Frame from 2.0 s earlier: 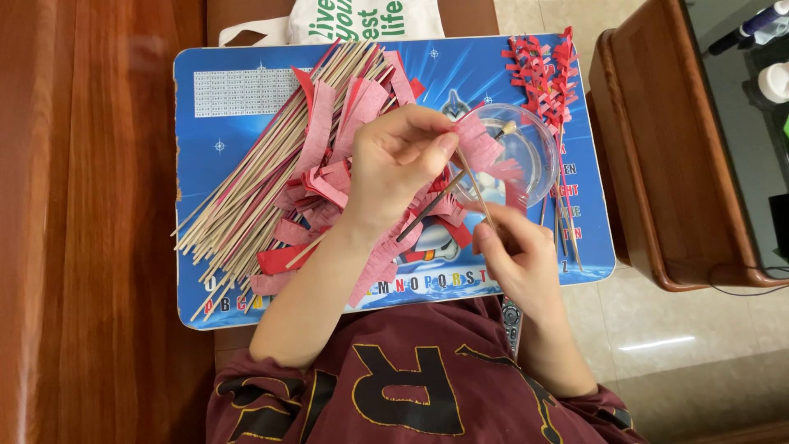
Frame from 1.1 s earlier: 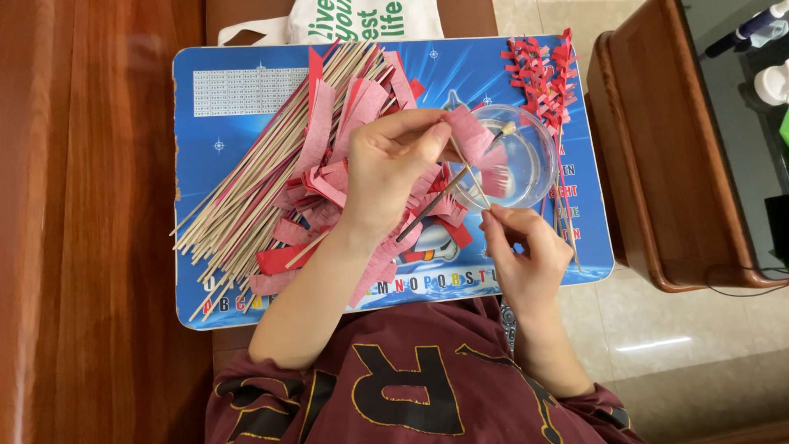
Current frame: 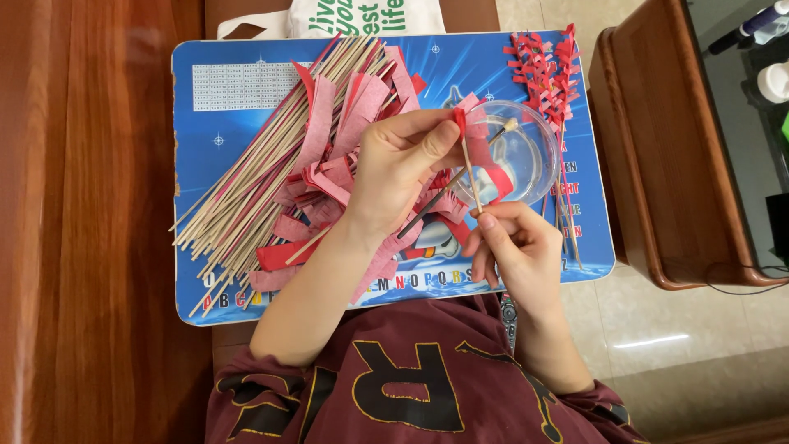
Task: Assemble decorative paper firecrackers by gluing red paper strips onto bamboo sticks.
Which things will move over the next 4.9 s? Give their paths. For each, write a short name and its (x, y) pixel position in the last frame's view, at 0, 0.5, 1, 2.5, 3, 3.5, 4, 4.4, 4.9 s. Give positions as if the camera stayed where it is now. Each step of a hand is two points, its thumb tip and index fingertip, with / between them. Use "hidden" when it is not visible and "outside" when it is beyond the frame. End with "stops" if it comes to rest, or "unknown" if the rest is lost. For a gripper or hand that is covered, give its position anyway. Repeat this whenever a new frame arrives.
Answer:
bamboo stick: (477, 201) (470, 207) (461, 189) (462, 192) (456, 192) (458, 194) (458, 188) (458, 186) (441, 167)
fringed red and pink paper strip: (481, 150) (472, 162) (460, 140) (462, 133) (454, 143) (459, 144) (459, 146) (461, 167) (399, 130)
left hand: (446, 128)/(467, 116) (442, 135)/(467, 136) (414, 100)/(432, 92) (416, 104)/(429, 94) (415, 106)/(430, 100) (424, 112)/(446, 105) (436, 113)/(449, 100) (429, 106)/(438, 95) (369, 80)/(379, 68)
right hand: (489, 218)/(479, 217) (490, 227)/(469, 232) (462, 217)/(469, 204) (470, 214)/(475, 201) (470, 216)/(462, 209) (475, 216)/(454, 218) (471, 210)/(461, 199) (498, 220)/(496, 220) (469, 210)/(479, 201)

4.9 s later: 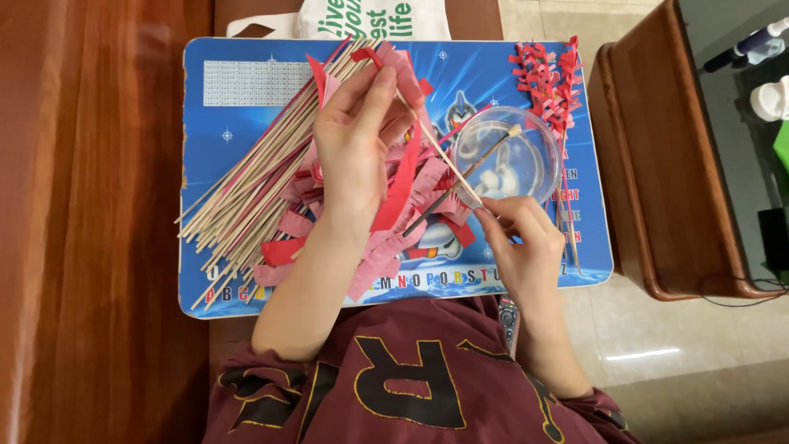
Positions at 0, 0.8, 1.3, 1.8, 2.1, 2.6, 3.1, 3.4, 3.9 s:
bamboo stick: (452, 168) (444, 178) (437, 185) (444, 187) (435, 184) (432, 178) (436, 176) (442, 178) (445, 173)
fringed red and pink paper strip: (413, 130) (423, 116) (437, 129) (437, 125) (426, 123) (430, 121) (434, 120) (435, 114) (437, 114)
left hand: (386, 79)/(396, 67) (394, 94)/(410, 89) (401, 101)/(422, 98) (411, 99)/(430, 95) (395, 95)/(405, 87) (398, 99)/(410, 94) (407, 105)/(425, 99) (417, 110)/(432, 99) (423, 114)/(441, 118)
right hand: (477, 212)/(488, 203) (464, 230)/(454, 229) (461, 235)/(441, 242) (464, 230)/(442, 236) (442, 230)/(445, 205) (443, 224)/(442, 207) (454, 222)/(444, 211) (460, 221)/(448, 212) (466, 219)/(449, 212)

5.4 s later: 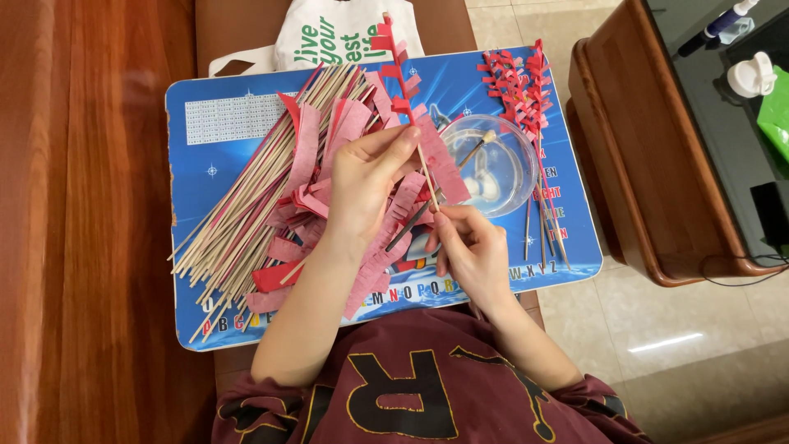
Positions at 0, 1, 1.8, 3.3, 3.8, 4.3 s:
bamboo stick: (428, 176) (431, 161) (408, 185) (412, 189) stops
fringed red and pink paper strip: (415, 118) (412, 106) (374, 135) (366, 144) (362, 142) (354, 143)
left hand: (408, 137)/(419, 127) (412, 136)/(427, 126) (387, 163)/(402, 159) (392, 175)/(403, 164) (397, 179)/(401, 170) (388, 176)/(395, 168)
right hand: (439, 220)/(432, 214) (445, 212)/(448, 201) (434, 217)/(430, 211) (432, 217)/(434, 210) (429, 212)/(436, 207) (460, 205)/(460, 188)

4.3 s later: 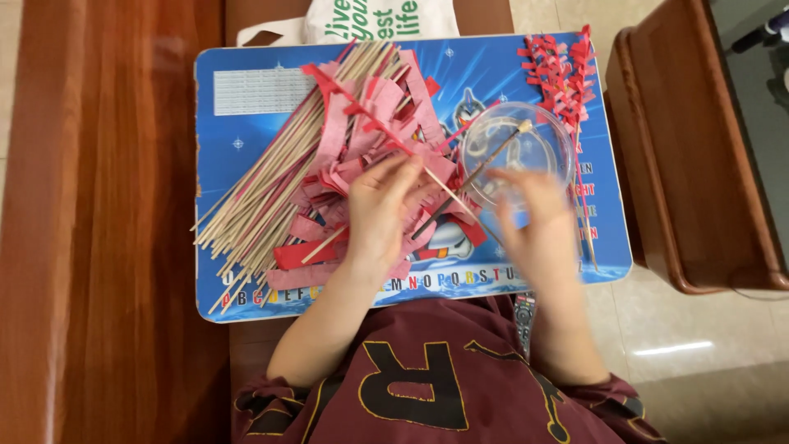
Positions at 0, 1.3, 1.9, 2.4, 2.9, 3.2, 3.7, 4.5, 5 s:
bamboo stick: (436, 180) (454, 171) (447, 161) (455, 157) (466, 161) (474, 164) (470, 167) (473, 158) (450, 159)
fringed red and pink paper strip: (380, 125) (411, 105) (400, 100) (404, 98) (423, 99) (425, 90) (427, 87) (456, 78) (421, 69)
left hand: (412, 162)/(420, 154) (435, 147)/(441, 145) (429, 142)/(436, 140) (432, 138)/(443, 131) (450, 150)/(464, 144) (463, 162)/(479, 157) (463, 166)/(473, 156) (468, 180)/(487, 178) (452, 176)/(463, 169)
right hand: (485, 197)/(487, 179) (518, 184)/(496, 180) (509, 196)/(489, 189) (482, 191)/(483, 186) (487, 192)/(483, 186) (490, 192)/(483, 187) (470, 208)/(480, 189) (483, 217)/(457, 217) (476, 227)/(469, 229)

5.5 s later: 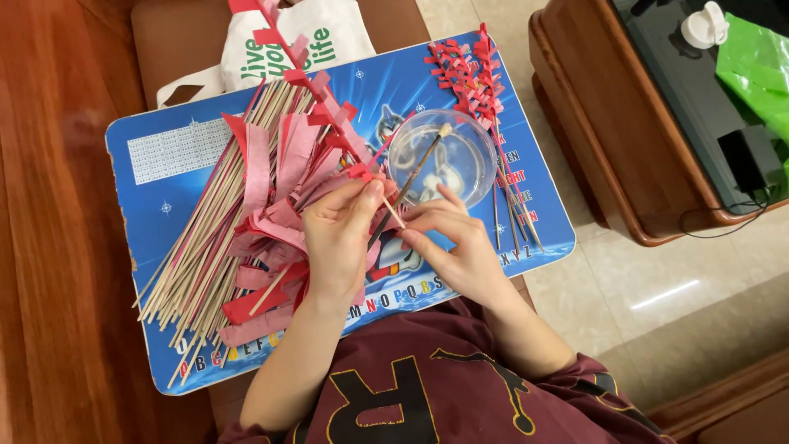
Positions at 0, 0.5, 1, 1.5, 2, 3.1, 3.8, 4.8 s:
bamboo stick: (372, 180) (369, 176) (376, 175) (450, 144) (497, 133) (468, 151) hidden hidden
fringed red and pink paper strip: (316, 92) (303, 94) (330, 93) (425, 70) (481, 72) (447, 93) hidden hidden
left hand: (373, 190)/(381, 178) (373, 188)/(381, 176) (379, 190)/(388, 179) (336, 186)/(369, 177) (311, 181)/(349, 171) (275, 177)/(301, 160) (230, 169)/(218, 163) (205, 145)/(192, 126)
right hand: (407, 235)/(408, 230) (399, 236)/(407, 223) (412, 236)/(412, 238) (473, 193)/(469, 193) (511, 161)/(521, 165) (546, 282)/(546, 271) (304, 103)/(296, 100) (248, 86)/(249, 77)

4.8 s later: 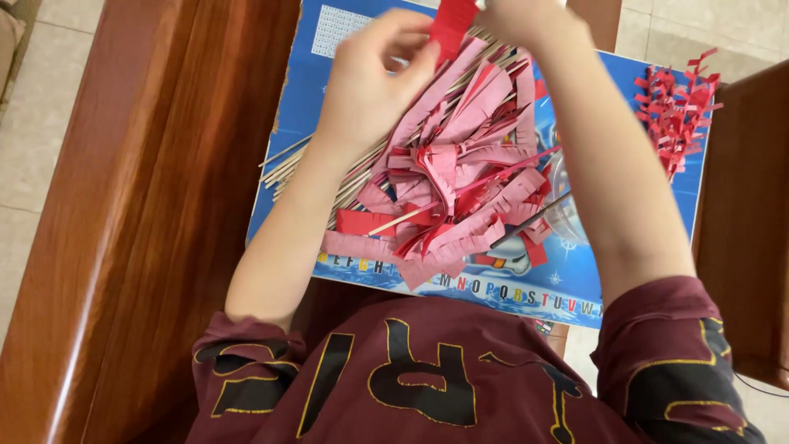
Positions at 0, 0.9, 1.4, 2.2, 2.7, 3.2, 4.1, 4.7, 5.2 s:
bamboo stick: hidden outside (573, 33) (634, 66) outside outside outside outside outside
fringed red and pink paper strip: (452, 25) (474, 27) (638, 121) (621, 162) (561, 176) (545, 171) (529, 166) (531, 175) (524, 150)
left hand: (435, 50)/(434, 25) (447, 136)/(448, 106) (502, 118)/(518, 74) (552, 169)/(555, 156) (503, 158)/(522, 149) (505, 164)/(525, 150) (526, 179)/(512, 115) (501, 141)/(519, 136) (512, 138)/(518, 121)
right hand: (464, 9)/(468, 0) outside (659, 148)/(656, 139) (661, 143)/(672, 130) (661, 147)/(654, 143) (662, 142)/(658, 135) (616, 185)/(618, 173) (621, 213)/(622, 202) (643, 191)/(637, 184)

